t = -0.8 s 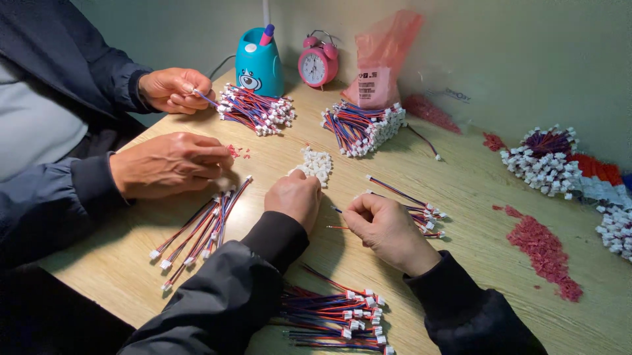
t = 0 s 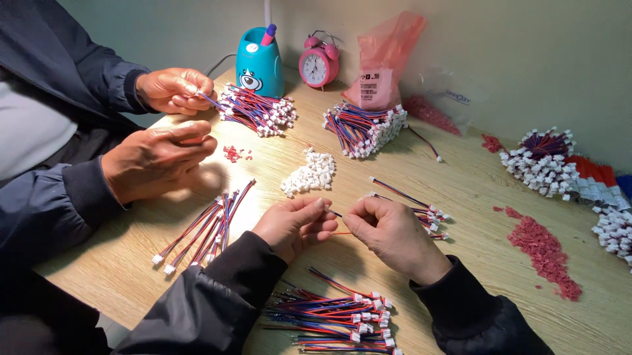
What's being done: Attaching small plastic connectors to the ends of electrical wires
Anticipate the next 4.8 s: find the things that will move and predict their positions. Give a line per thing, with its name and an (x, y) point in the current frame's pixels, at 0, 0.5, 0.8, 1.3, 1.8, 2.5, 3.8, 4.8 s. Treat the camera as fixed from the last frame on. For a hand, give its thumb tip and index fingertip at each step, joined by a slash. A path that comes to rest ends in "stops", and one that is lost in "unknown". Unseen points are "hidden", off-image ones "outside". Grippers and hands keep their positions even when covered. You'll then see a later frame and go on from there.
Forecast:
left hand: (324, 203)/(329, 206) (326, 204)/(332, 209) (327, 204)/(332, 208) (330, 207)/(333, 210) (331, 208)/(334, 211) (323, 202)/(323, 196) (324, 205)/(323, 195) (339, 284)/(341, 269)
right hand: (350, 220)/(349, 223) (349, 220)/(349, 223) (349, 220)/(350, 223) (350, 220)/(352, 225) (344, 218)/(343, 223) (342, 215)/(345, 218) (344, 213)/(348, 221) (369, 283)/(371, 281)

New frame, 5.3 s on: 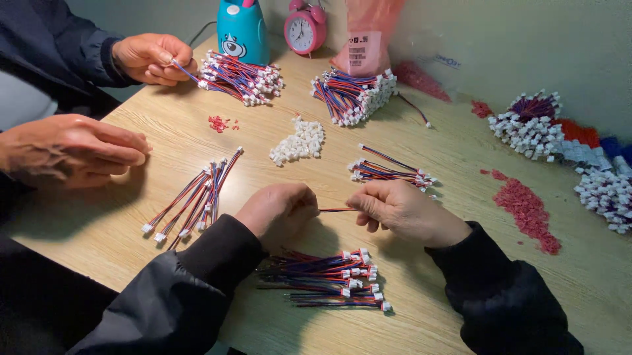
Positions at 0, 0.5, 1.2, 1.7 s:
red, blue and black wire with white plug: (334, 210) (332, 194) (338, 189) (341, 193)
left hand: (315, 211)/(313, 208) (335, 207)/(328, 182) (339, 190)/(339, 194) (341, 195)/(340, 196)
right hand: (351, 198)/(348, 212) (353, 199)/(351, 180) (365, 170)/(357, 183) (351, 184)/(354, 197)

